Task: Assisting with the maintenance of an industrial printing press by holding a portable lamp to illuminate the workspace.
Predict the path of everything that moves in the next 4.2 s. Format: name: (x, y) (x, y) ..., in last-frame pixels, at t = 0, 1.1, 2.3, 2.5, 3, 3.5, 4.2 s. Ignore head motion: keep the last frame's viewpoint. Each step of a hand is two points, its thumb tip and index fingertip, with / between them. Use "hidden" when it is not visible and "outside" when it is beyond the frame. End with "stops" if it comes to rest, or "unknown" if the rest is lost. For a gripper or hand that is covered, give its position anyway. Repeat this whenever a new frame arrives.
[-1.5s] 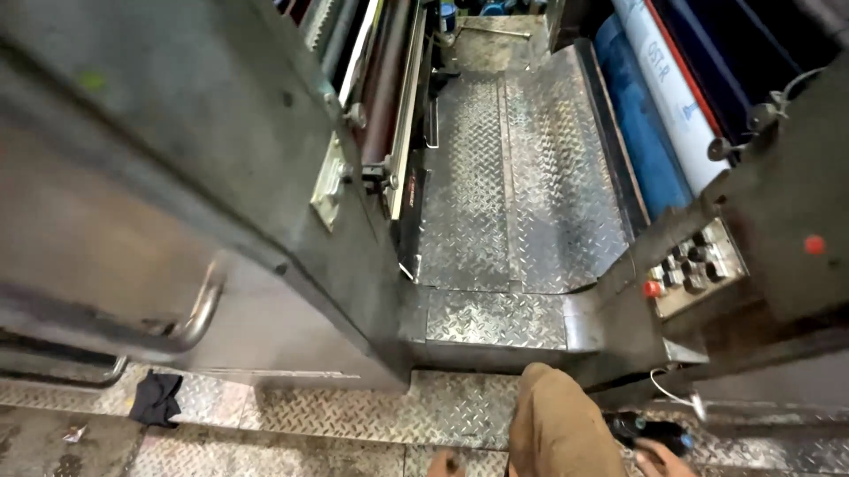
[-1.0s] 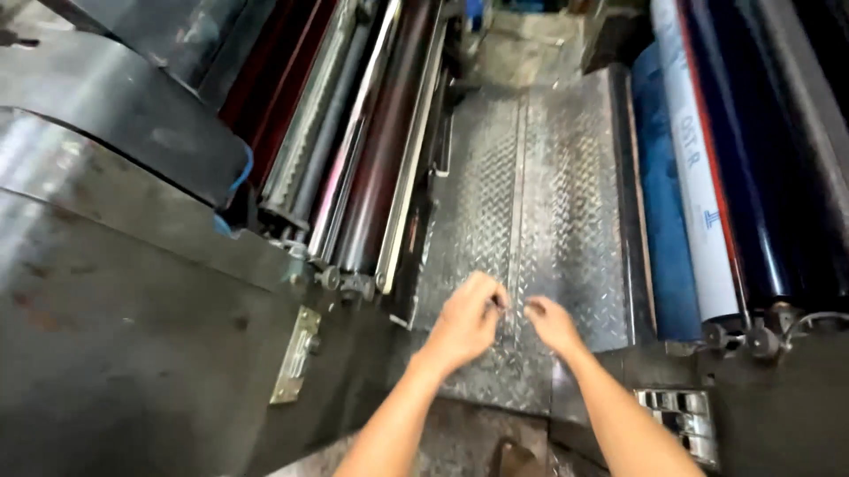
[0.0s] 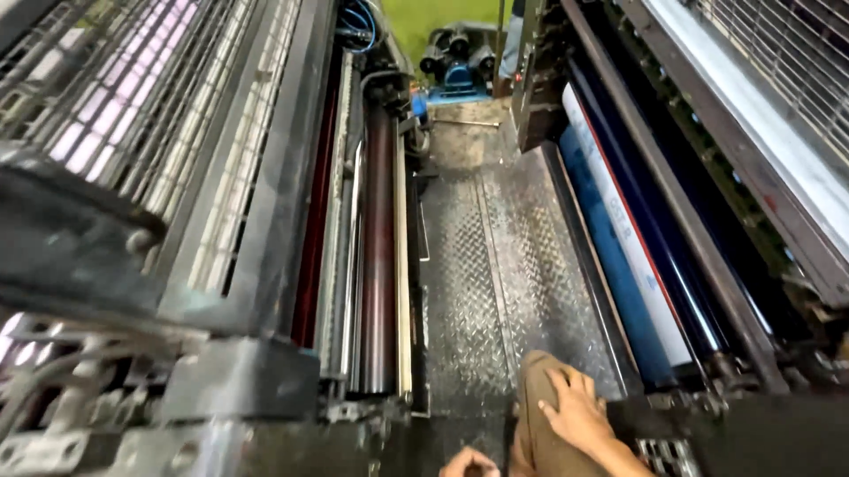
left hand: (494, 472)/(490, 473) (420, 291)/(412, 291) (429, 14)/(434, 15) outside (412, 14)/(410, 20) (408, 4)/(406, 12) outside
right hand: (544, 407)/(551, 373) (501, 133)/(496, 119) (543, 37)/(548, 53) outside outside outside outside

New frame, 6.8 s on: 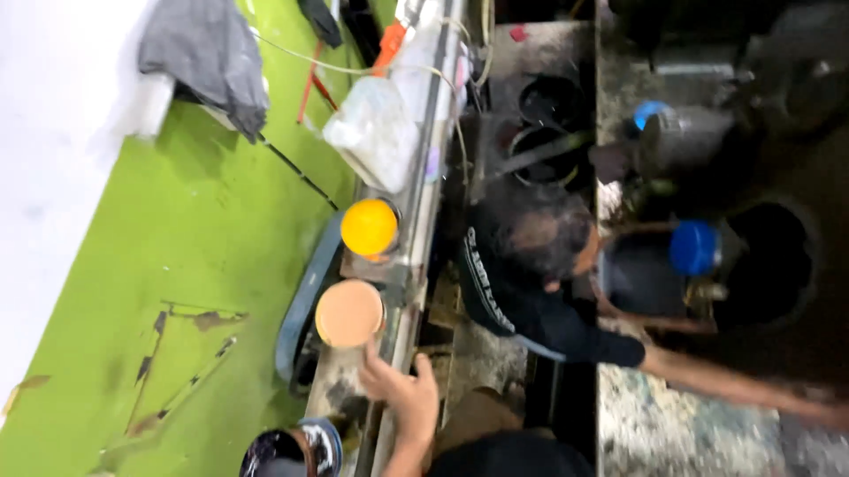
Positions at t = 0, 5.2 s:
corded work lamp with orange handle: (394, 37) outside
left hand: (419, 359)/(374, 333) (117, 255)/(106, 227)

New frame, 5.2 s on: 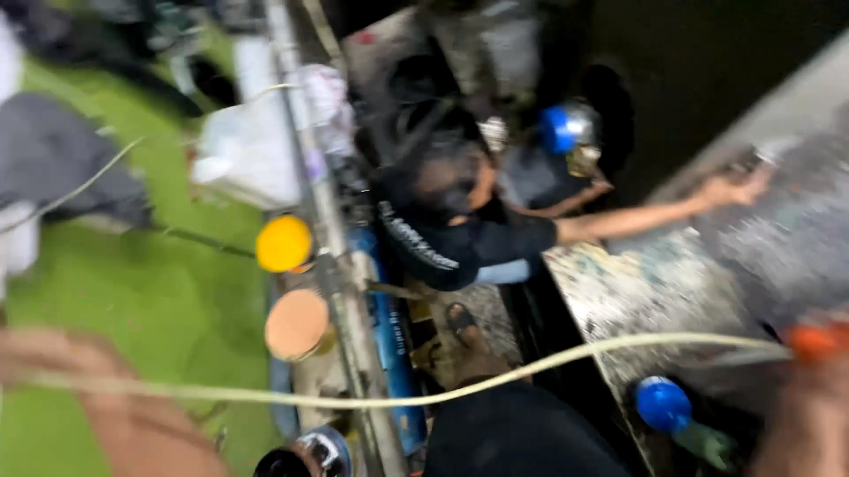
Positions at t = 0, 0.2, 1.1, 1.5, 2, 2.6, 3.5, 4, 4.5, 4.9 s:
corded work lamp with orange handle: (825, 338) (799, 277) (664, 218) (665, 222) (676, 231) (635, 240) (620, 234) (622, 236) (616, 226) (616, 225)
left hand: (34, 367)/(10, 346) (130, 342)/(142, 322) (324, 371)/(304, 344) (352, 334)/(322, 329) (364, 343)/(347, 317) (363, 343)/(349, 321) (349, 333)/(362, 340) (360, 340)/(351, 338) stops
right hand: outside (750, 304)/(775, 301) (688, 271)/(675, 226) (687, 269)/(689, 235) (691, 278)/(699, 271) (658, 285)/(688, 271) (641, 276)/(671, 267) (639, 282)/(665, 273) (630, 270)/(656, 261) (630, 267)/(654, 258)

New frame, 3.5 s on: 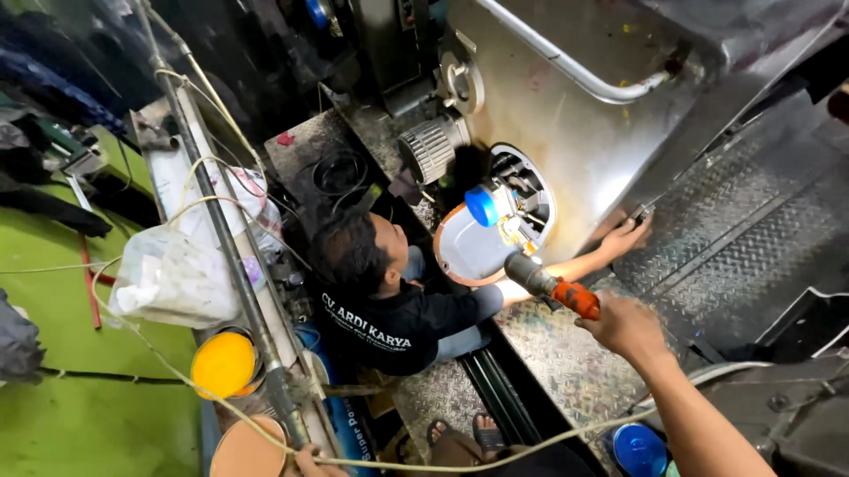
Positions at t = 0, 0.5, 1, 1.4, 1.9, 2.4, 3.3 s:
left hand: (305, 447)/(321, 452) (320, 452)/(309, 452) (323, 453)/(311, 455) (323, 455)/(314, 456) (327, 456)/(315, 450) stops
right hand: (583, 323)/(604, 310) (582, 329)/(601, 316) (573, 319)/(591, 307) (572, 316)/(589, 305) (574, 318)/(591, 301) stops

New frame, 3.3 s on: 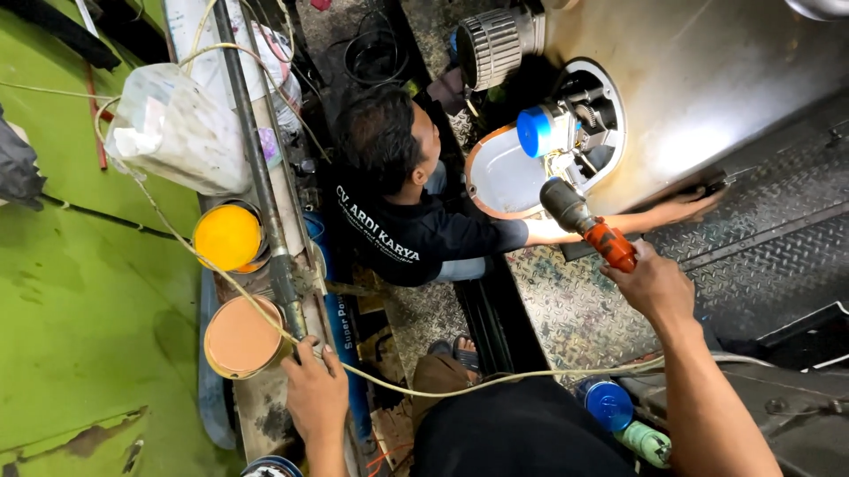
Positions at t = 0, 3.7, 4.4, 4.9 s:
right hand: (604, 272)/(631, 259) (607, 286)/(631, 273) stops

